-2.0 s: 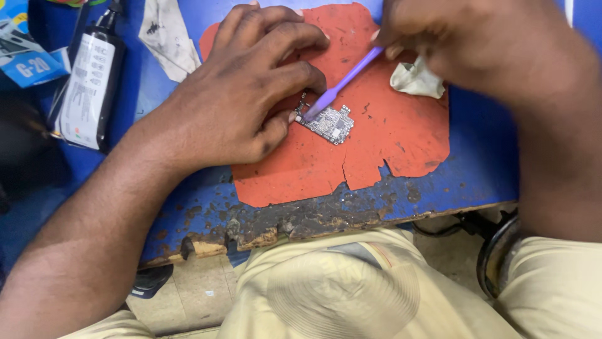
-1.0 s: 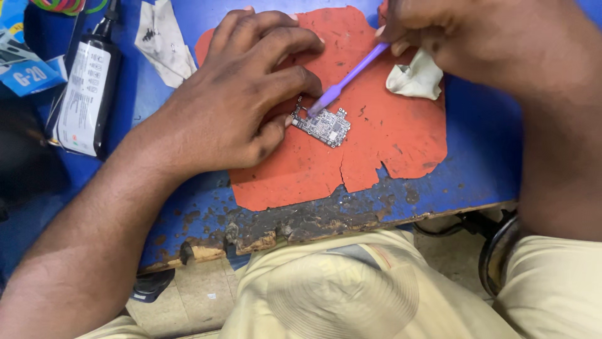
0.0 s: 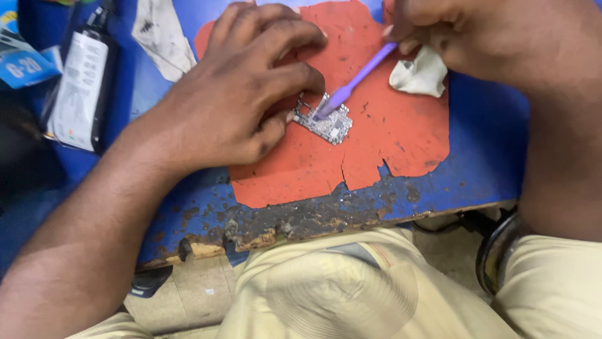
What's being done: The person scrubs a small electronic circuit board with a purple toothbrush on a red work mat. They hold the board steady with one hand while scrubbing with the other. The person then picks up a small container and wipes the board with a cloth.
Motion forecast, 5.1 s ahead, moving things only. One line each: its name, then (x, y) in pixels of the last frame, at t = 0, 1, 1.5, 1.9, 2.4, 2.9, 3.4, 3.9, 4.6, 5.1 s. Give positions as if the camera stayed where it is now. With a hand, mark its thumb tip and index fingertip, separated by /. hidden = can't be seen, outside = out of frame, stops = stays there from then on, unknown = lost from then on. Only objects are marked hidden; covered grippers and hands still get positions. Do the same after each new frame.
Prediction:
purple toothbrush: (367, 70) (377, 81) (361, 109) (361, 106) (368, 76) (341, 98) (364, 65) (354, 78) (369, 71) (352, 102)
right hand: (395, 53)/(392, 45) (412, 60)/(401, 56) (414, 91)/(399, 81) (412, 90)/(402, 80) (395, 83)/(389, 58) (394, 72)/(372, 71) (409, 69)/(388, 55) (409, 80)/(397, 57) (411, 76)/(388, 56) (401, 84)/(385, 75)

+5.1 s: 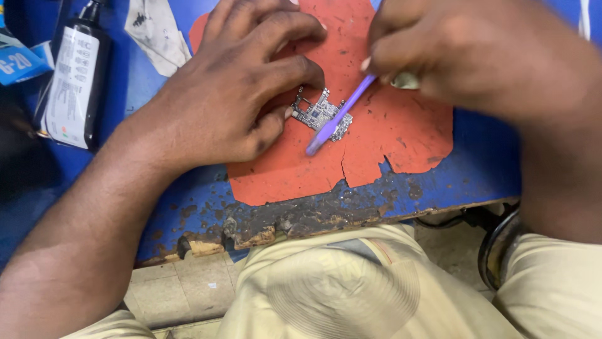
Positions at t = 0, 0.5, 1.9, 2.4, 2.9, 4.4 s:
purple toothbrush: (354, 98) (380, 76) hidden outside (368, 13) (324, 77)
small circuit board: (322, 116) (324, 116) (324, 112) (329, 110) (305, 94) (300, 94)
left hand: (275, 113)/(314, 85) (273, 115)/(314, 87) (326, 150)/(298, 58) (329, 152)/(314, 62) (272, 125)/(311, 54) (264, 92)/(307, 54)
right hand: (405, 78)/(388, 69) (434, 61)/(407, 53) unknown

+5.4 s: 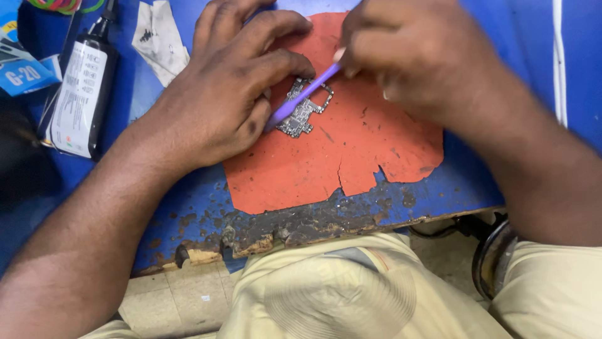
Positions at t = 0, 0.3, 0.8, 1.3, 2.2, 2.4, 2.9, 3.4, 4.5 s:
purple toothbrush: (317, 84) (316, 82) (335, 61) (318, 86) (329, 72) (331, 78) (343, 61) (319, 93) (337, 90)
right hand: (373, 52)/(367, 53) (373, 54)/(366, 60) (387, 49)/(376, 50) (373, 64)/(370, 64) (378, 66)/(369, 55) (387, 70)/(375, 52) (404, 50)/(383, 46) (384, 77)/(374, 67) (404, 66)/(386, 58)

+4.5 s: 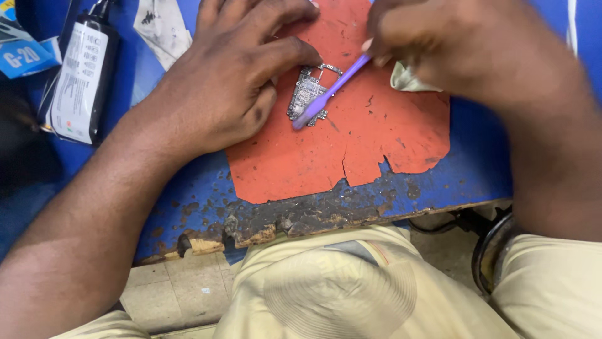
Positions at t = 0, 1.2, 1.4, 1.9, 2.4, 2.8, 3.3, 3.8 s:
purple toothbrush: (343, 80) (355, 57) (331, 76) (339, 60) (337, 55) (336, 64) (344, 77) (357, 69)
right hand: (413, 56)/(394, 47) (410, 46)/(397, 40) (396, 58)/(385, 46) (389, 54)/(382, 46) (406, 44)/(391, 42) (395, 64)/(386, 52) (394, 73)/(390, 55) (412, 56)/(394, 49)

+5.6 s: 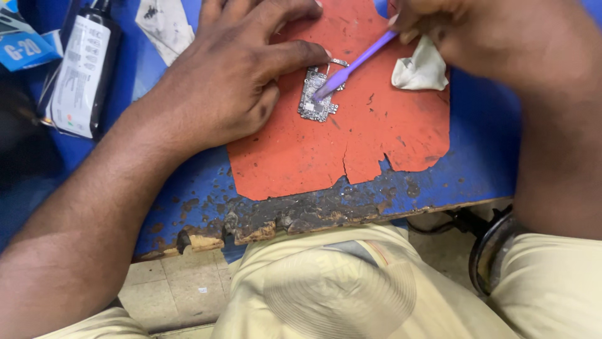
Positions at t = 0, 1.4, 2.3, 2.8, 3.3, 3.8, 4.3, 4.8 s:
purple toothbrush: (365, 57) (274, 56) (273, 62) (275, 69) (263, 61) (280, 77) (292, 89) (299, 95)
small circuit board: (321, 91) (318, 89) (318, 92) (325, 106) (332, 114) stops
left hand: (267, 83)/(319, 59) (232, 40)/(242, 37) (235, 42)/(241, 43) (242, 53)/(238, 55) (220, 45)/(225, 49) (252, 62)/(244, 64) (261, 79)/(263, 77) (261, 91)/(271, 88)
right hand: (421, 38)/(400, 31) (387, 19)/(373, 23) (367, 56)/(338, 55) (349, 66)/(324, 62) (349, 80)/(333, 59) (359, 110)/(335, 77) (355, 114)/(332, 87) (377, 88)/(334, 85)

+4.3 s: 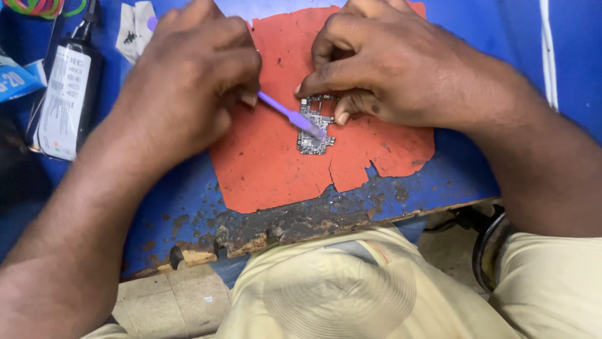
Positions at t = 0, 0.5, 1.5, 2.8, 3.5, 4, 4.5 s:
purple toothbrush: (271, 103) (278, 108) (273, 103) (282, 115) (273, 101) (272, 95) (268, 98)
left hand: (240, 94)/(240, 93) (241, 106)/(249, 103) (243, 93)/(239, 93) (250, 113)/(252, 110) (244, 94)/(242, 88) (239, 87)/(236, 84) (242, 89)/(236, 84)
right hand: (336, 124)/(311, 98) (357, 97)/(312, 96) (359, 103)/(311, 93) (347, 106)/(311, 95) stops

